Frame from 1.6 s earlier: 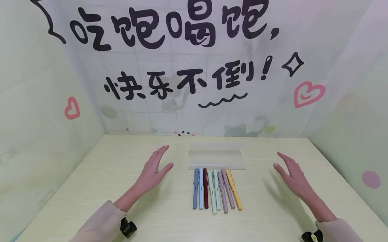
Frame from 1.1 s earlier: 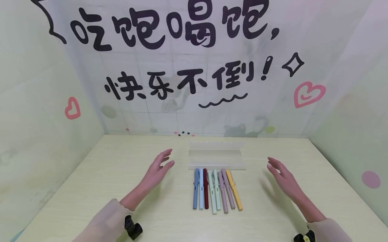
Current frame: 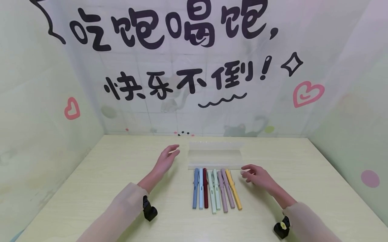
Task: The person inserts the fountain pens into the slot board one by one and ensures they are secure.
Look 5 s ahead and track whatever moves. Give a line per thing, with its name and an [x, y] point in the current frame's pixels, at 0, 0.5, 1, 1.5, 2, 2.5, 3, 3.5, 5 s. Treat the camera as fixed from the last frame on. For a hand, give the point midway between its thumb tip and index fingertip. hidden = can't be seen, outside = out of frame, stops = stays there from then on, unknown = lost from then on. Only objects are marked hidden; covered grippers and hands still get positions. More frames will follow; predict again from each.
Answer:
yellow fountain pen: [234, 189] [234, 189] [235, 190] [242, 192] [245, 190] [245, 178] [245, 163] [244, 150] [242, 149]
left hand: [174, 147] [179, 143] [182, 139] [184, 140] stops
right hand: [236, 170] [225, 172] [224, 175] [226, 176] [229, 173] [233, 160] [237, 147] [238, 135] [235, 136]

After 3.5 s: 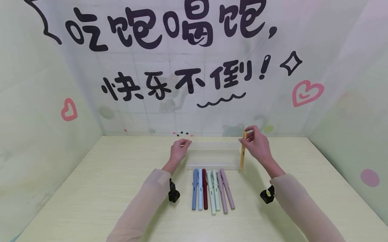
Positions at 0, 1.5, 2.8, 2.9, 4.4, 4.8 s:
right hand: [237, 135] [234, 136] [234, 136] [234, 136] [234, 149] [227, 159]

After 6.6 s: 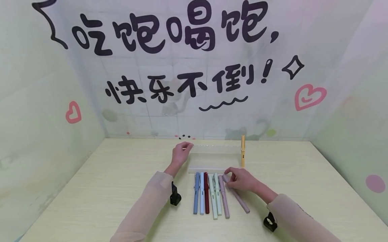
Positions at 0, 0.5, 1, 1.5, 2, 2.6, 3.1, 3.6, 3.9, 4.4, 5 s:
mauve fountain pen: [236, 194] [239, 195] [237, 193] [231, 184] [230, 176] [233, 162] [238, 154] [240, 148] [241, 150] [239, 151] [238, 152]
right hand: [221, 179] [219, 179] [219, 177] [217, 167] [220, 158] [227, 145] [235, 139] [238, 134] [238, 135] [235, 138] [233, 139]

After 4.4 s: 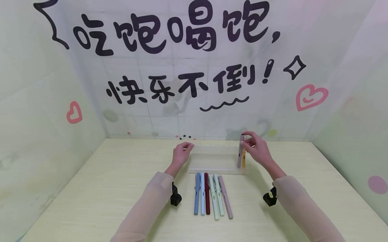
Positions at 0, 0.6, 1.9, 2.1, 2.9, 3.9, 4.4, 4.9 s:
right hand: [236, 138] [234, 140] [234, 140] [234, 140] [234, 140] [226, 157] [220, 167] [216, 174]

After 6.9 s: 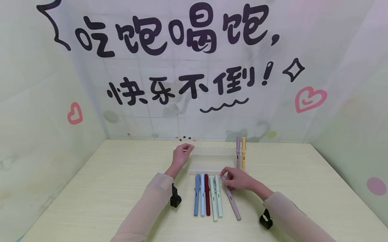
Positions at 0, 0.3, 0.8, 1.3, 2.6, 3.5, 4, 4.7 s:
mauve fountain pen: [231, 198] [230, 196] [228, 190] [228, 182] [233, 160] [237, 149] [235, 152] [233, 153]
right hand: [217, 180] [218, 178] [219, 170] [220, 164] [228, 143] [235, 135] [231, 139] [228, 141]

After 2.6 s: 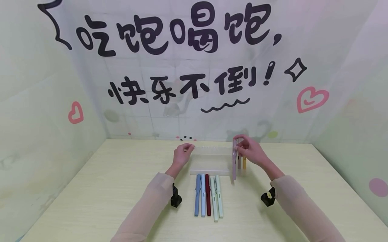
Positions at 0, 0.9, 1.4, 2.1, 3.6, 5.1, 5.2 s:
mauve fountain pen: [234, 160] [238, 149] [236, 152] stops
right hand: [229, 143] [236, 135] [232, 139] [229, 141] [228, 142] [224, 154] [223, 155]

